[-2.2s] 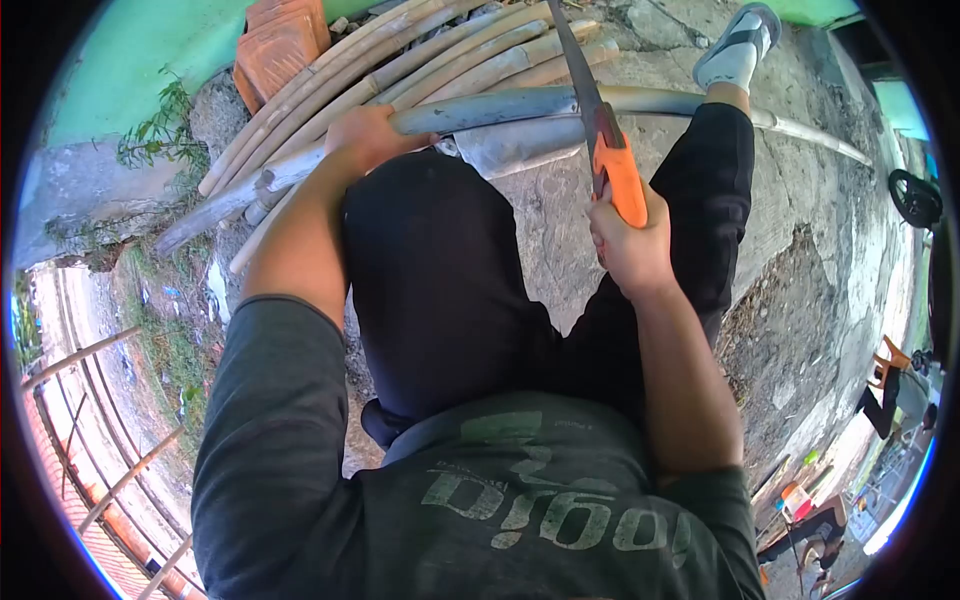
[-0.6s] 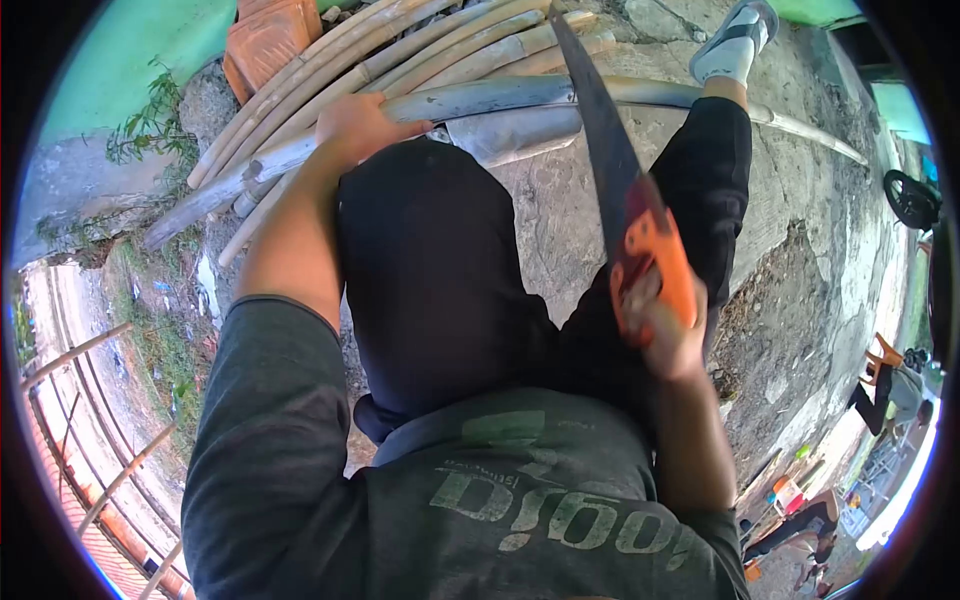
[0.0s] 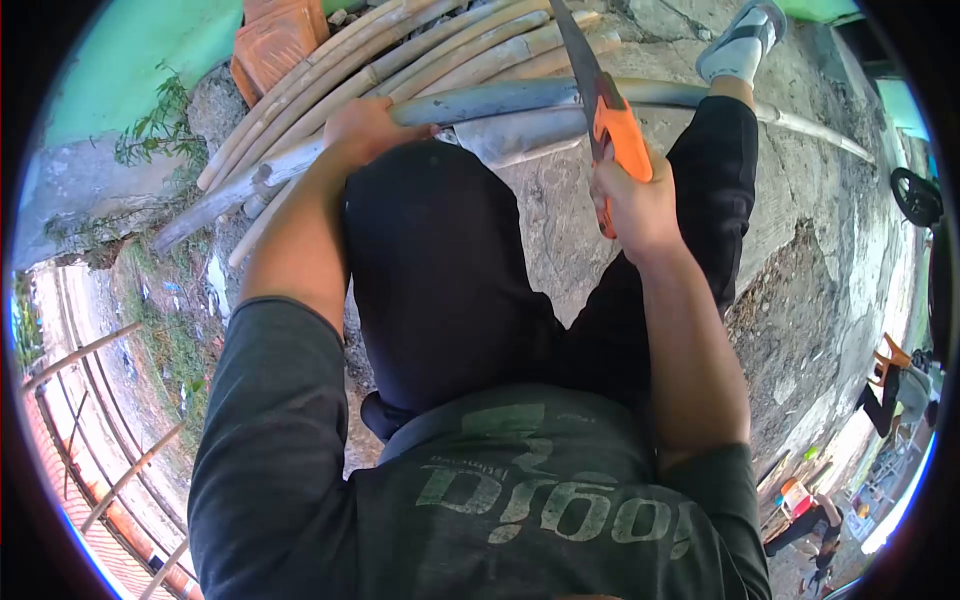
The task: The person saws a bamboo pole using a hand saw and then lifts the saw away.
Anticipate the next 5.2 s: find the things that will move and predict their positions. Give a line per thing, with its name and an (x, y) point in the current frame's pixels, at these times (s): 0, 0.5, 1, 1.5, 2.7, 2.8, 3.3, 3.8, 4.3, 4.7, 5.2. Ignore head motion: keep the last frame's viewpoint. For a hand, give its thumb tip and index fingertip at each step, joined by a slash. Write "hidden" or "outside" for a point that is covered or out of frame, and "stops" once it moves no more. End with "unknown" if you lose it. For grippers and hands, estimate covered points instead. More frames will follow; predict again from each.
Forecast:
hand saw with orange handle: (602, 105) (611, 131) (640, 197) (625, 139) (678, 124) (680, 125) (680, 133) (707, 142) (710, 137) (674, 140) (646, 152)
left hand: (438, 135)/(390, 114) (440, 141)/(393, 117) (435, 136)/(385, 107) (440, 148)/(393, 119) (435, 138)/(391, 105) (429, 138)/(393, 102) (420, 145)/(397, 119) (417, 144)/(393, 122) (427, 144)/(396, 118) (428, 134)/(388, 105) (425, 132)/(388, 105)
right hand: (605, 184)/(603, 176) (616, 214)/(617, 209) (663, 292)/(669, 291) (641, 230)/(647, 233) (700, 232)/(697, 227) (705, 233)/(703, 227) (698, 233)/(696, 220) (708, 235)/(712, 225) (717, 252)/(716, 242) (682, 245)/(688, 243) (665, 262)/(671, 259)

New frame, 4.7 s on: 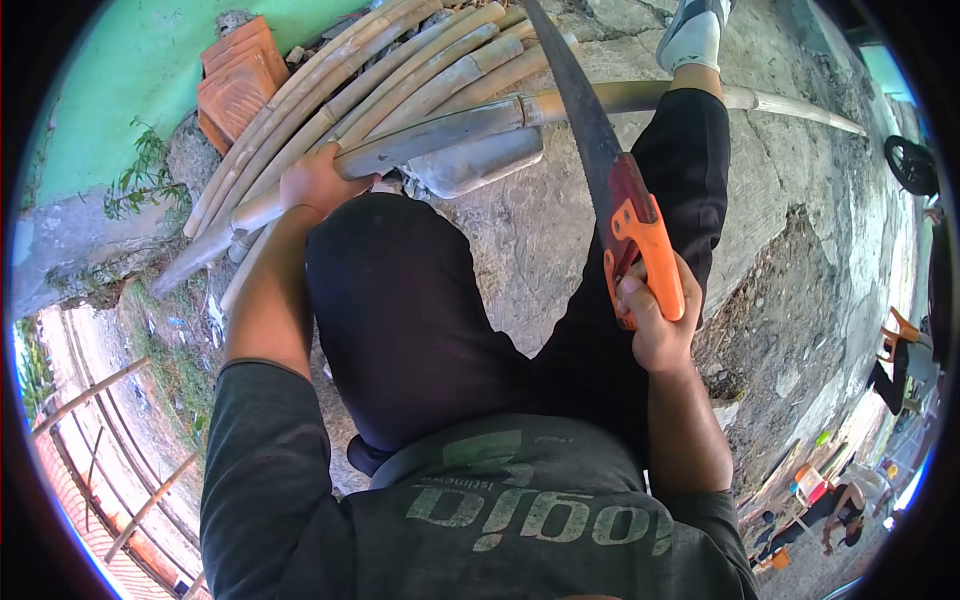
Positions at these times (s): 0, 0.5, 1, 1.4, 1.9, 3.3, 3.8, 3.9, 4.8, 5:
hand saw with orange handle: (612, 165) (582, 183) (563, 204) (560, 202) (522, 122) (533, 204) (548, 234) (559, 246) (585, 239) (594, 246)
long gray-green bamboo pole: (473, 123) (469, 122) (464, 124) (457, 130) (456, 134) (457, 126) (460, 126) (459, 128) (466, 128) (469, 127)
left hand: (376, 179)/(337, 153) (374, 177)/(337, 153) (374, 178)/(336, 156) (375, 183)/(337, 163) (375, 191)/(338, 165) (375, 179)/(335, 161) (377, 174)/(333, 157) (378, 179)/(333, 158) (353, 193)/(335, 168) (356, 197)/(334, 169)
right hand: (626, 282)/(633, 280) (608, 302)/(616, 298) (581, 327)/(590, 328) (587, 306)/(592, 306) (532, 202)/(542, 204) (547, 339)/(558, 334) (564, 371)/(574, 369) (575, 375)/(583, 371) (611, 380)/(625, 371) (627, 375)/(635, 374)

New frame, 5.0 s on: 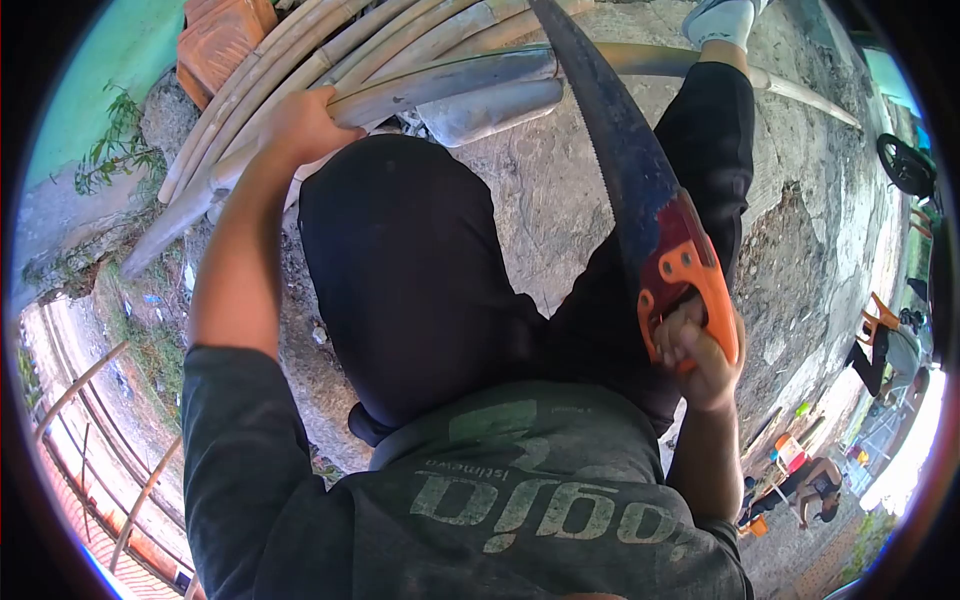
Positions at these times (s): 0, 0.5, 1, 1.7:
hand saw with orange handle: (648, 195) (618, 149) (602, 171) (638, 188)
left hand: (362, 138)/(336, 109) (371, 136)/(337, 105) (382, 117)/(339, 103) (386, 127)/(335, 104)
right hand: (683, 327)/(687, 327) (621, 266)/(631, 269) (595, 321)/(611, 314) (655, 331)/(661, 326)

